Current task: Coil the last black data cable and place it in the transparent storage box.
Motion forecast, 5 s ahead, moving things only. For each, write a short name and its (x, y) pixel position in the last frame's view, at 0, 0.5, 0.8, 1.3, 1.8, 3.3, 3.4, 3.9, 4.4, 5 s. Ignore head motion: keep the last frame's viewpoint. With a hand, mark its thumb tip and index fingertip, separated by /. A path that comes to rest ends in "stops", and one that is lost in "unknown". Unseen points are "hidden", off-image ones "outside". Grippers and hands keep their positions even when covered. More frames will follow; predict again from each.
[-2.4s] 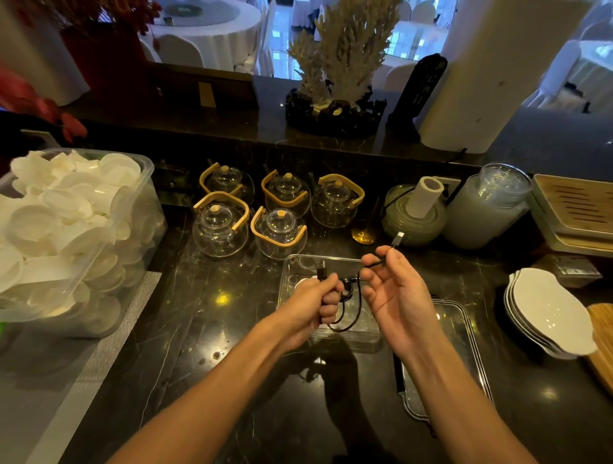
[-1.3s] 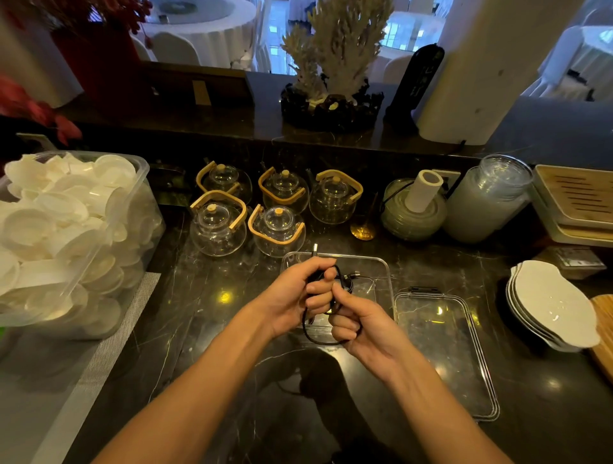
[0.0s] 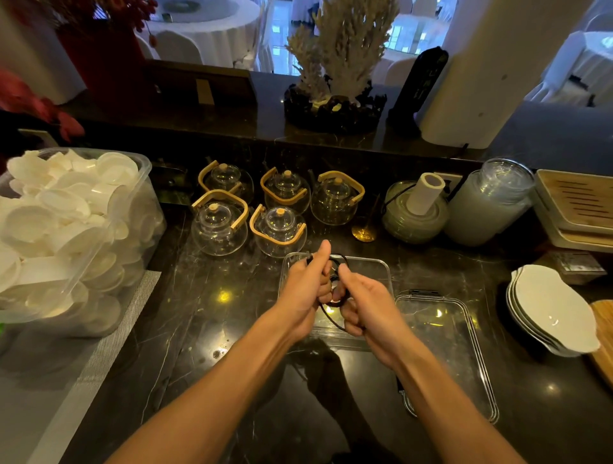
black data cable: (335, 292) (336, 293) (338, 292) (336, 288) (331, 286) (334, 294) (334, 295) (341, 295) (346, 294) (346, 302)
left hand: (332, 244)/(334, 274) (331, 256)/(324, 281) (333, 249)/(330, 277) (328, 254)/(318, 280) (329, 254)/(323, 276) (334, 259)/(335, 285) (333, 261)/(333, 284) (339, 262)/(336, 288) (348, 274)/(350, 293) (354, 279)/(355, 302)
right hand: (336, 268)/(329, 291) (332, 285)/(334, 291) (347, 270)/(342, 266) (399, 244)/(379, 245) (345, 282)/(330, 280) (344, 287)/(333, 291) (340, 288)/(336, 293) (342, 287)/(337, 296) (343, 299)/(348, 286) (349, 297)/(349, 301)

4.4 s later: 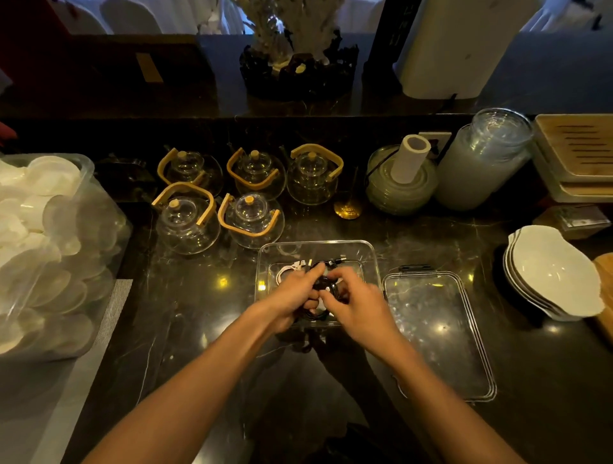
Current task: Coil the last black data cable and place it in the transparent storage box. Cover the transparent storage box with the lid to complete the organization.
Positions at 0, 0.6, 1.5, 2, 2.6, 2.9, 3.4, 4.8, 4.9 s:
black data cable: (324, 289) (326, 296) (332, 301) (329, 307) stops
transparent box lid with black clips: (439, 335) (439, 335) (439, 335) (439, 335) (439, 335) (436, 338) (475, 308) (320, 284) (320, 283)
left hand: (326, 264)/(329, 286) (333, 269)/(335, 296) (330, 301)/(335, 295) (341, 280)/(343, 273) (409, 365)/(385, 340) (389, 358)/(387, 367) (487, 330)/(486, 336) (254, 280)/(251, 297) (255, 280)/(251, 297)
right hand: (321, 294)/(326, 279) (329, 289)/(331, 292) (346, 301)/(348, 295) (372, 279)/(373, 280) (422, 400)/(433, 371) (428, 416)/(438, 381) (520, 373)/(520, 375) (375, 259)/(374, 267) (373, 259)/(375, 266)

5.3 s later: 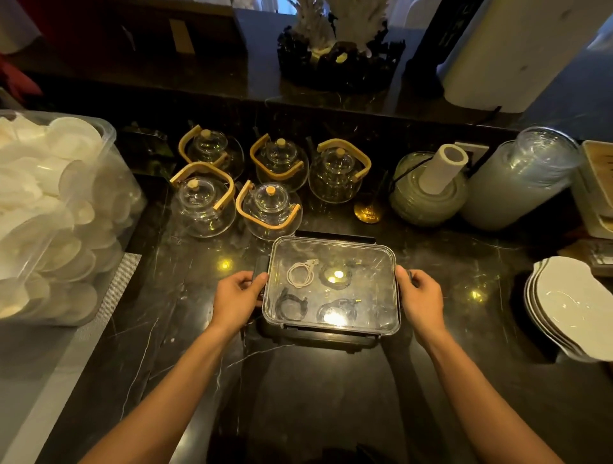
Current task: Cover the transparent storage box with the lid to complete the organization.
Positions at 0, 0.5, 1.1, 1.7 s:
left hand: (264, 276)/(265, 288) (266, 277)/(263, 272) (320, 318)/(293, 260) (317, 333)/(293, 264)
right hand: (398, 266)/(398, 288) (401, 276)/(396, 286) (351, 258)/(351, 234) (340, 254)/(345, 235)

